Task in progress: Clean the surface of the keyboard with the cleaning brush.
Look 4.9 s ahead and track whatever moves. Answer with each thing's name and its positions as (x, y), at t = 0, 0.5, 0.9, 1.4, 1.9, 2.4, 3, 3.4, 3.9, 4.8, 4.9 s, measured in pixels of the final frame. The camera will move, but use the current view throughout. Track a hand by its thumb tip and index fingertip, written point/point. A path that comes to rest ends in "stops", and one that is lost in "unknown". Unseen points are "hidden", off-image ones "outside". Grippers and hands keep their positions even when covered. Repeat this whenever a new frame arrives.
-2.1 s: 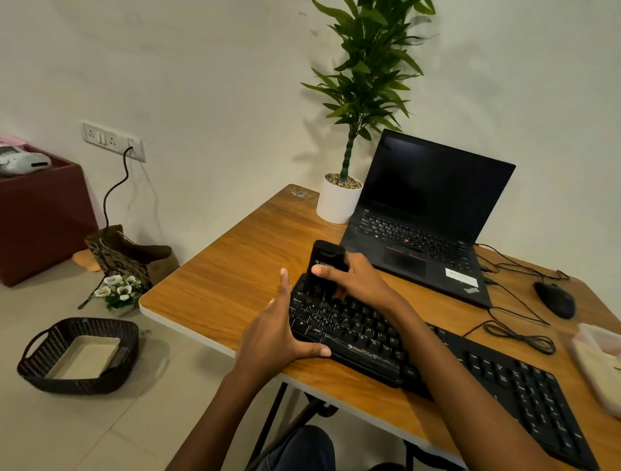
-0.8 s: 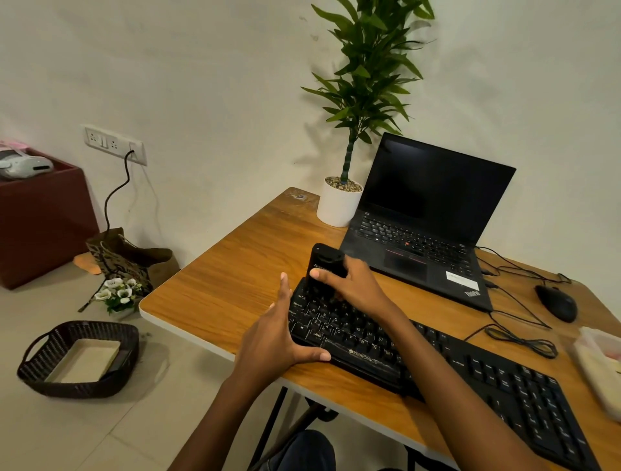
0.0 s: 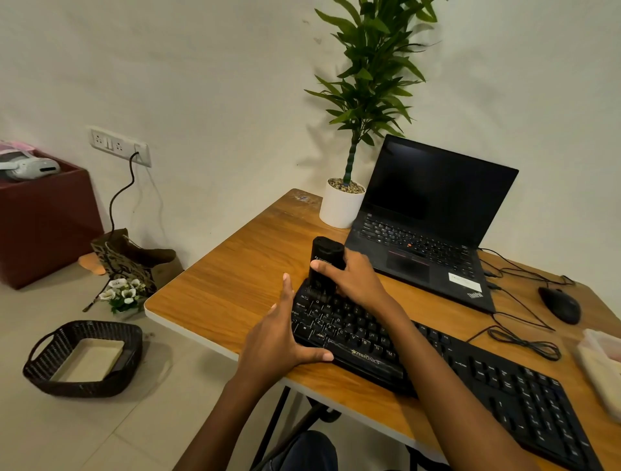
black cleaning brush: (325, 266) (321, 278) (305, 280) (320, 278) (340, 285) (359, 292) (373, 298) (384, 303) (411, 304) (413, 309) (415, 316)
left hand: (338, 358)/(284, 270) (336, 358)/(280, 271) (336, 358)/(279, 270) (337, 357)/(280, 270) (337, 355)/(280, 270) (338, 355)/(282, 271) (336, 355)/(283, 272) (336, 357)/(282, 272) (379, 365)/(343, 303) (396, 370)/(358, 341) (395, 370)/(358, 342)
right hand: (311, 261)/(317, 259) (305, 271)/(312, 268) (291, 276)/(300, 273) (305, 276)/(313, 273) (326, 280)/(335, 277) (345, 285)/(352, 281) (362, 293)/(368, 290) (371, 298)/(375, 294) (401, 296)/(403, 293) (399, 305)/(405, 301) (401, 311)/(405, 305)

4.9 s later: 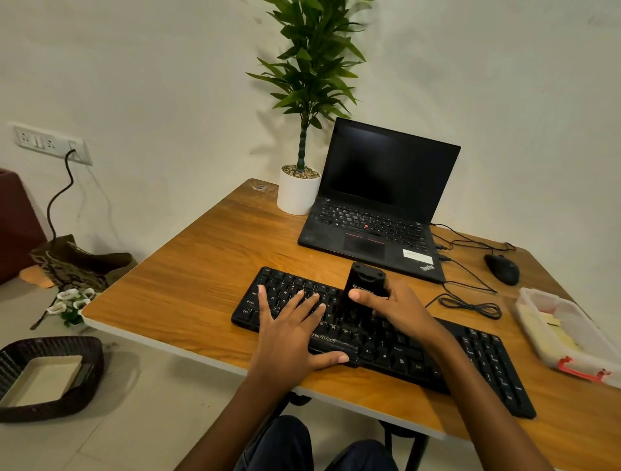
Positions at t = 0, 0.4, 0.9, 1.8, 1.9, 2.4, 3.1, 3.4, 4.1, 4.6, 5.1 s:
black cleaning brush: (363, 292) (388, 299) (337, 284) (272, 272) (273, 269) (263, 277) (267, 279) (270, 277) (308, 288) (325, 288) (339, 298)
left hand: (348, 346)/(316, 324) (347, 347)/(317, 321) (294, 325)/(240, 265) (284, 329)/(223, 266) (284, 329)/(223, 268) (271, 312)/(229, 269) (268, 312)/(216, 269) stops
right hand: (349, 289)/(353, 283) (381, 291)/(384, 281) (325, 281)/(330, 273) (262, 272)/(263, 263) (260, 269)/(263, 260) (249, 275)/(253, 267) (252, 280)/(257, 274) (255, 279)/(264, 275) (293, 290)/(303, 287) (310, 290)/(318, 284) (327, 302)/(327, 293)

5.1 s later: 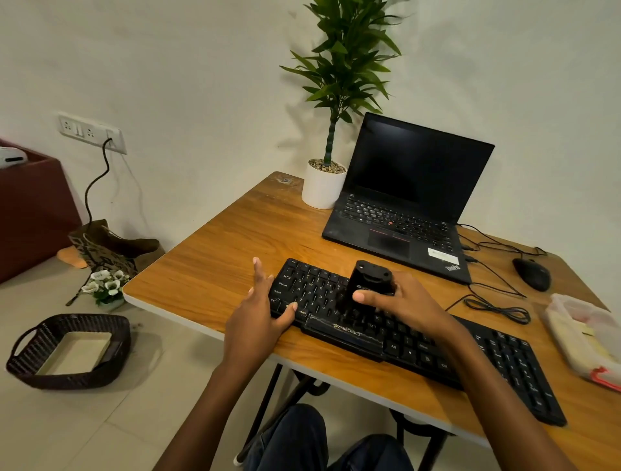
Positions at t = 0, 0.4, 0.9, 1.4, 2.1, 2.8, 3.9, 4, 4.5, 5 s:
black cleaning brush: (367, 290) (387, 293) (409, 295) (410, 304) (409, 311) (393, 313) (378, 300) (366, 298) (357, 291) (335, 289)
left hand: (295, 299)/(252, 254) (296, 299)/(264, 256) (369, 351)/(345, 321) (366, 350)/(345, 319) (367, 350)/(346, 320) (318, 329)/(295, 267) (317, 326)/(286, 264) stops
right hand: (355, 294)/(355, 285) (375, 293)/(377, 282) (393, 295)/(398, 285) (396, 305)/(400, 297) (393, 312)/(394, 299) (381, 315)/(380, 305) (364, 301)/(364, 289) (353, 302)/(356, 290) (344, 290)/(345, 280) (318, 289)/(320, 277)

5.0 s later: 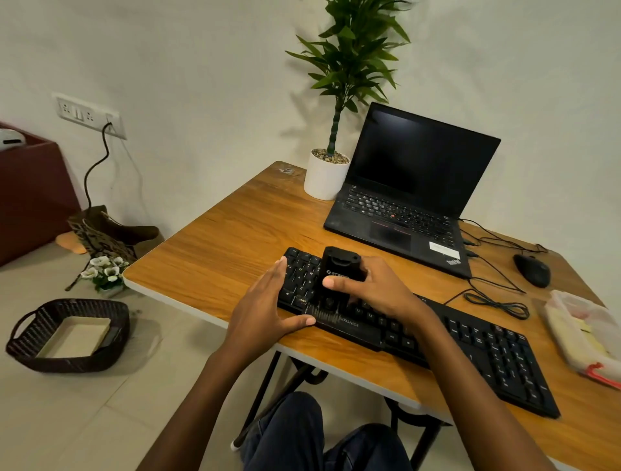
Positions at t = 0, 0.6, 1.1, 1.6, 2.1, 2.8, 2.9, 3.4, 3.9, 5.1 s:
black cleaning brush: (337, 279) (314, 277) (327, 261) (307, 267) (304, 269) (307, 262) (307, 257) (307, 261) (292, 258) (297, 269)
left hand: (317, 316)/(284, 251) (316, 317)/(272, 244) (315, 317)/(269, 243) (313, 315)/(268, 240) (313, 314)/(265, 240) (314, 314)/(265, 240) (314, 314)/(265, 240) (280, 302)/(241, 232) (275, 297)/(244, 236) (277, 296)/(242, 236)
right hand: (320, 279)/(322, 266) (300, 277)/(297, 261) (309, 262)/(314, 253) (295, 264)/(297, 255) (293, 269)/(293, 261) (292, 261)/(295, 254) (292, 256)/(298, 253) (295, 256)/(299, 252) (278, 255)/(284, 246) (280, 263)/(285, 254)

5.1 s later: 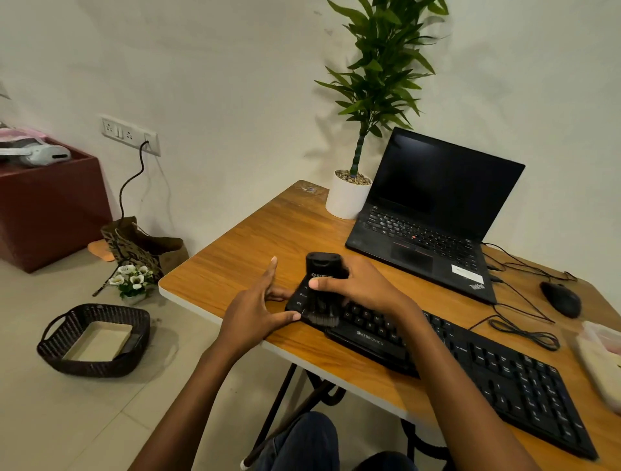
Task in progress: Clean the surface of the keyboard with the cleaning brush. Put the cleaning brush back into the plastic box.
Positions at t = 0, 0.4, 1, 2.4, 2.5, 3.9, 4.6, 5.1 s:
black cleaning brush: (323, 286) (318, 282) (339, 301) (407, 279) (409, 281) (528, 404) (602, 424) (591, 362)
left hand: (301, 312)/(270, 252) (301, 312)/(270, 252) (300, 312)/(273, 252) (330, 318)/(312, 262) (329, 317)/(313, 263) (452, 378)/(451, 308) (477, 403)/(483, 322) (466, 399)/(478, 324)
right hand: (308, 280)/(312, 271) (303, 284)/(311, 277) (323, 304)/(325, 288) (399, 275)/(400, 266) (399, 278)/(401, 270) (520, 404)/(496, 366) (594, 434)/(578, 393) (585, 363)/(595, 343)

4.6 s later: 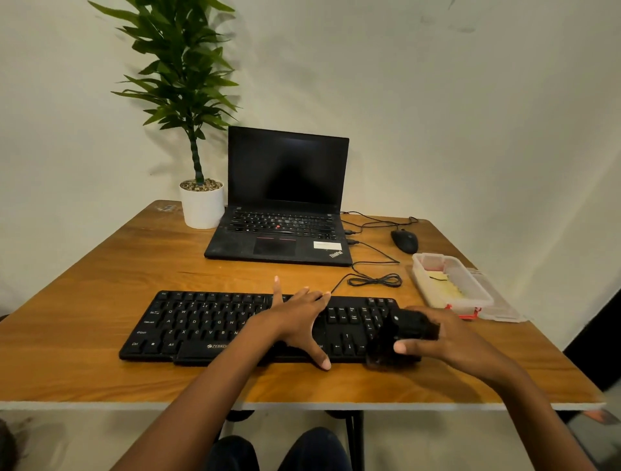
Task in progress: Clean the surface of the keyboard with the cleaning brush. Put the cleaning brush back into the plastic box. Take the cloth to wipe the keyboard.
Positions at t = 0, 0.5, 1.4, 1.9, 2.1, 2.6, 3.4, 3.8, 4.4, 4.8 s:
black cleaning brush: (401, 339) (407, 288) (456, 363) (450, 360) stops
folded pale yellow cloth: (441, 288) (441, 288) (441, 288) (441, 288) (441, 288) (439, 279) (357, 274) (380, 296) (316, 313) (395, 284)
left hand: (331, 362)/(330, 286) (322, 362)/(327, 290) (395, 352)/(395, 308) (416, 331)/(418, 303) (415, 325)/(417, 302) (404, 316)/(409, 297) (341, 271)/(340, 278) (334, 313)/(325, 295) (303, 346)/(296, 273) (268, 358)/(266, 277)
right hand: (393, 350)/(386, 320) (401, 291)/(406, 271) (450, 395)/(446, 339) (467, 276)/(462, 265) (438, 280)/(439, 279) (439, 270)/(444, 270) (365, 271)/(368, 261) (377, 304)/(398, 275) (291, 316)/(302, 285) (392, 289)/(399, 270)

